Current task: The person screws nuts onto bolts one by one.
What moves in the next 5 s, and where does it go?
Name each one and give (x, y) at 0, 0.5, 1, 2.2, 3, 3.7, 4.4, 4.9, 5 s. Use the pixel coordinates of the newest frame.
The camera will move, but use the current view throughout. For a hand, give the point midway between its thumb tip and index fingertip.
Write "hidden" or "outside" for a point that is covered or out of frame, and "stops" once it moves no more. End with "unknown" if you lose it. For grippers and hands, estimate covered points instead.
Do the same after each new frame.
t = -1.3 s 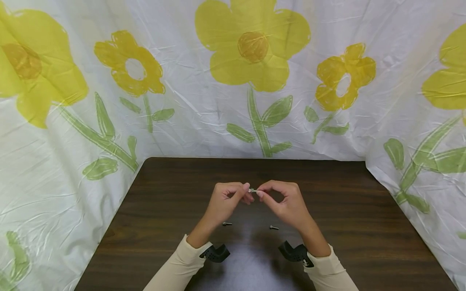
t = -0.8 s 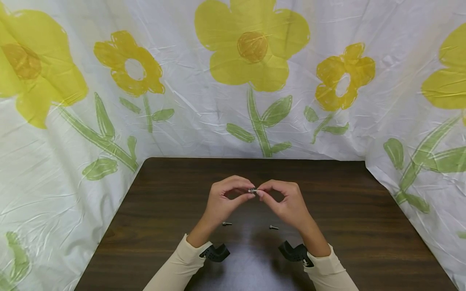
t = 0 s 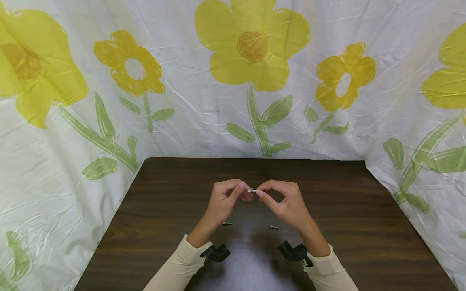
silver bolt: (253, 191) (254, 192) (253, 192) (255, 189) (247, 192) (244, 193) (242, 202) (240, 208) (239, 208)
small silver nut: (251, 191) (251, 192) (252, 192) (252, 189) (245, 192) (243, 193) (241, 202) (238, 208) (238, 208)
left hand: (246, 189) (250, 193) (248, 193) (246, 189) (242, 193) (239, 193) (239, 203) (237, 208) (237, 209)
right hand: (254, 195) (254, 194) (253, 196) (256, 193) (247, 196) (243, 195) (242, 204) (240, 209) (240, 210)

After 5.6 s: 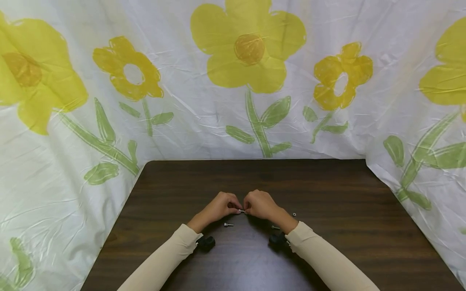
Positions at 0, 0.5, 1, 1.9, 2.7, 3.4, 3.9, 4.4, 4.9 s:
left hand: (239, 211) (238, 207) (246, 209) (261, 221) (270, 225) stops
right hand: (242, 213) (245, 212) (259, 211) (284, 212) (293, 215) stops

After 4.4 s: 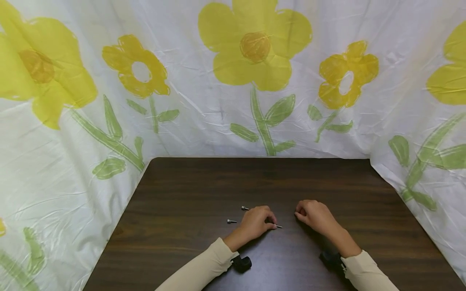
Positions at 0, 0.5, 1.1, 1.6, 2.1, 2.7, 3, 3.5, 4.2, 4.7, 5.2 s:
silver bolt: (278, 226) (276, 224) (275, 209) (273, 198) (269, 189) (266, 185) (265, 185) stops
small silver nut: (296, 213) (296, 211) (289, 204) (281, 196) (275, 189) (271, 186) (269, 185) (266, 184) stops
left hand: (274, 226) (274, 224) (271, 209) (268, 198) (264, 191) (259, 186) (258, 186) (255, 183) (254, 185) stops
right hand: (294, 215) (295, 212) (287, 206) (279, 198) (273, 192) (269, 187) (267, 187) (264, 186) (261, 189) stops

